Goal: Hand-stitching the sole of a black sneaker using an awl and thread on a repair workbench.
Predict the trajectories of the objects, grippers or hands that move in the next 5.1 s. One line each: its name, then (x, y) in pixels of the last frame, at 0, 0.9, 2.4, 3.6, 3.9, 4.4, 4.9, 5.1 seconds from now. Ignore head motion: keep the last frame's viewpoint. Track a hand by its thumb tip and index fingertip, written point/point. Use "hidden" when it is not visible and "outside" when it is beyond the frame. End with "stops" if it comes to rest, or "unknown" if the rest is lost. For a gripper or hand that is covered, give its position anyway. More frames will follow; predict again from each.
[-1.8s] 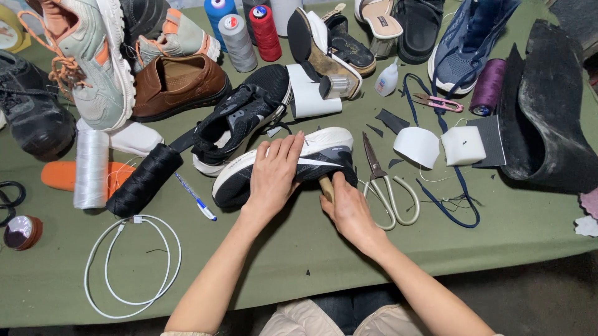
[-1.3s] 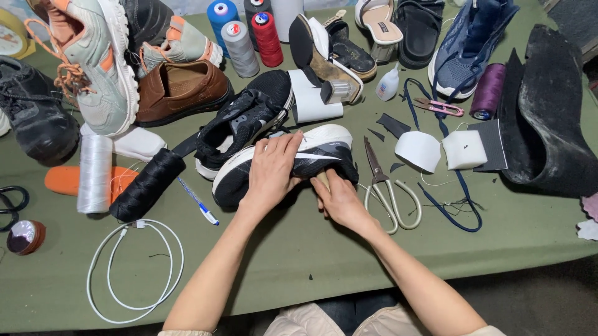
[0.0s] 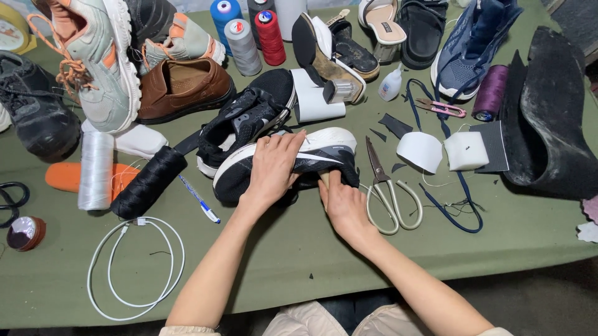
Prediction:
left hand: (297, 173)/(303, 135) (291, 170)/(303, 133) (301, 143)/(303, 137) (302, 146)/(304, 146) (303, 147)/(304, 142) (302, 144)/(302, 142) (296, 142)/(298, 137) (294, 142)/(296, 138)
right hand: (321, 183)/(333, 184) (317, 185)/(328, 187) (318, 182)/(329, 189) (319, 179)/(314, 194) (314, 183)/(312, 196) (313, 185)/(312, 195) (312, 184)/(312, 197) (311, 186)/(312, 203)

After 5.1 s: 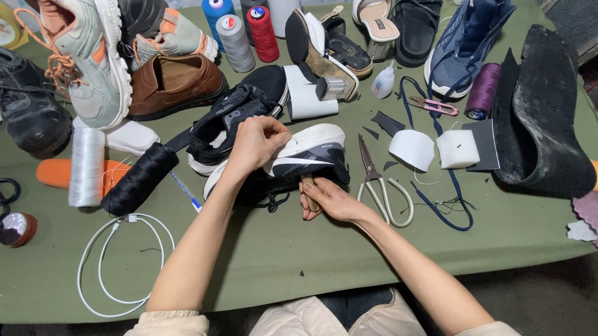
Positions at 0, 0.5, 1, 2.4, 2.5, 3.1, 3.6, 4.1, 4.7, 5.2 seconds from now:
right hand: (301, 183)/(303, 201) (301, 184)/(302, 205) (300, 184)/(302, 205) (299, 184)/(301, 197) (299, 186)/(302, 195) (308, 174)/(303, 189) (308, 176)/(303, 186) (302, 184)/(304, 194) stops

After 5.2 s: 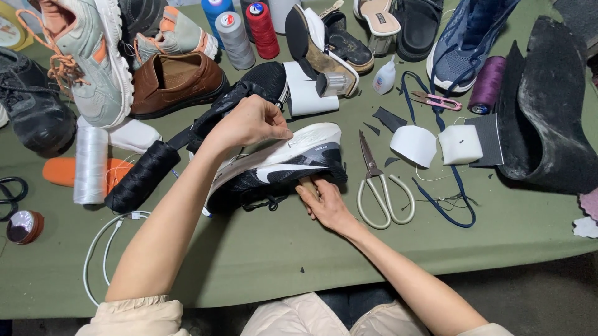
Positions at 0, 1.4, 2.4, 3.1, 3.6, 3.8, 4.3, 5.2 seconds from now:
left hand: (288, 136)/(285, 132) (278, 135)/(279, 135) (284, 145)/(290, 135) (280, 146)/(296, 140) (283, 140)/(291, 132) (287, 139)/(291, 131) (289, 139)/(292, 131) (293, 138)/(293, 129)

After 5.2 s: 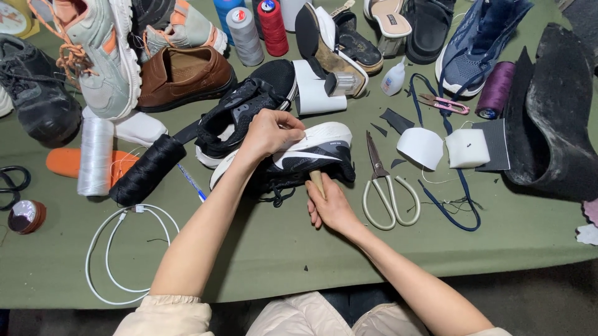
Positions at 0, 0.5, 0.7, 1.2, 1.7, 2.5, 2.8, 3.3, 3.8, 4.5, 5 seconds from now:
black sneaker with white sole and swoosh: (282, 162) (281, 162) (282, 163) (283, 163) (283, 164) (280, 161) (279, 162) (280, 161) (280, 160) (273, 148) (275, 150)
wooden-handled awl: (317, 180) (319, 180) (321, 180) (319, 180) (322, 183) (317, 175) (320, 175) (323, 175) (323, 176) (334, 191) (333, 189)
piece of white thread: hidden hidden hidden hidden hidden hidden hidden hidden (315, 179) (319, 156) (322, 155)
left hand: (301, 136)/(302, 127) (302, 137)/(305, 124) (302, 138)/(306, 127) (297, 139)/(301, 135) (315, 177)/(304, 139) (308, 160)/(301, 130) (307, 159)/(301, 130) (306, 157)/(302, 130) (304, 156)/(301, 130) (288, 137)/(280, 117) (296, 137)/(286, 113)
right hand: (308, 183)/(307, 193) (316, 184)/(318, 187) (317, 189)/(323, 173) (315, 188)/(320, 180) (316, 189)/(322, 177) (313, 183)/(316, 190) (318, 182)/(329, 187) (322, 182)/(328, 187) (319, 181)/(323, 186) (331, 205)/(337, 205) (329, 198)/(335, 210)

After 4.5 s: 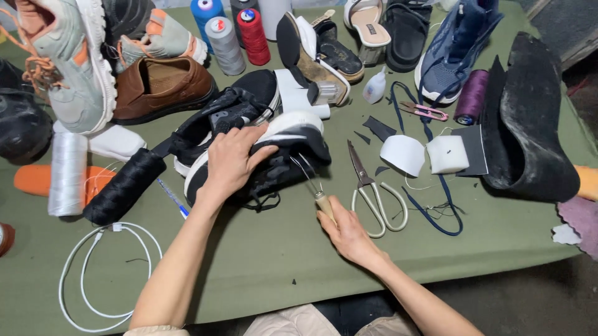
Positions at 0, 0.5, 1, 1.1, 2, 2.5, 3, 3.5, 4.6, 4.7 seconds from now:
wooden-handled awl: (323, 202) (322, 200) (322, 209) (328, 220) (358, 143) stops
piece of white thread: (306, 167) (308, 168) (310, 185) (311, 186) (277, 163) (276, 162) (280, 161) (275, 164) (291, 213) (291, 213)
left hand: (275, 149)/(266, 128) (283, 149)/(272, 125) (288, 166)/(293, 161) (288, 166)/(293, 158) (280, 166)/(285, 155) stops
right hand: (320, 216)/(327, 216) (318, 210)/(324, 221) (322, 219)/(323, 231) (327, 229)/(331, 243) (296, 174)/(299, 160) (297, 175)/(301, 162) (304, 171)/(301, 173) (300, 175)/(299, 178) (325, 183)/(321, 168) (323, 177)/(322, 146)

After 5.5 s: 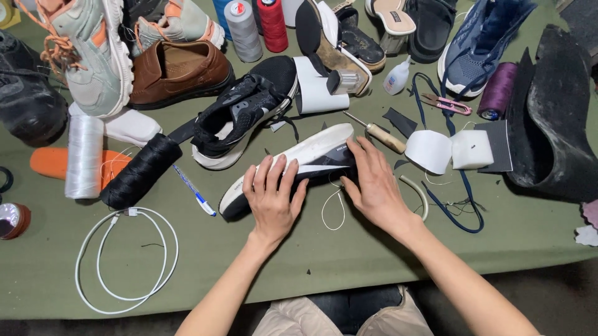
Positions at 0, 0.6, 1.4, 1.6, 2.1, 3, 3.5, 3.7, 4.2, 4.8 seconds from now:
black sneaker with white sole and swoosh: (289, 172) (287, 175) (285, 165) (283, 156) (280, 156) (285, 161) (283, 155) (281, 152) (285, 163) (285, 165)
piece of white thread: (334, 205) (334, 205) (334, 205) (334, 205) (323, 199) (327, 204) (328, 203) stops
left hand: (306, 179)/(296, 163) (307, 189)/(298, 174) (303, 169)/(291, 152) (294, 154)/(282, 137) (296, 154)/(284, 136) (315, 163)/(299, 143) (324, 157)/(294, 132) (316, 151)/(290, 129) (319, 165)/(300, 141) (320, 167)/(301, 143)
right hand: (344, 180)/(347, 140) (333, 164)/(321, 150) (346, 187)/(338, 171) (331, 178)/(327, 158) (319, 160)/(315, 161) (325, 169)/(325, 176) (322, 184)/(319, 181) (335, 181)/(328, 170) (381, 151)/(387, 140) (391, 145)/(392, 141)

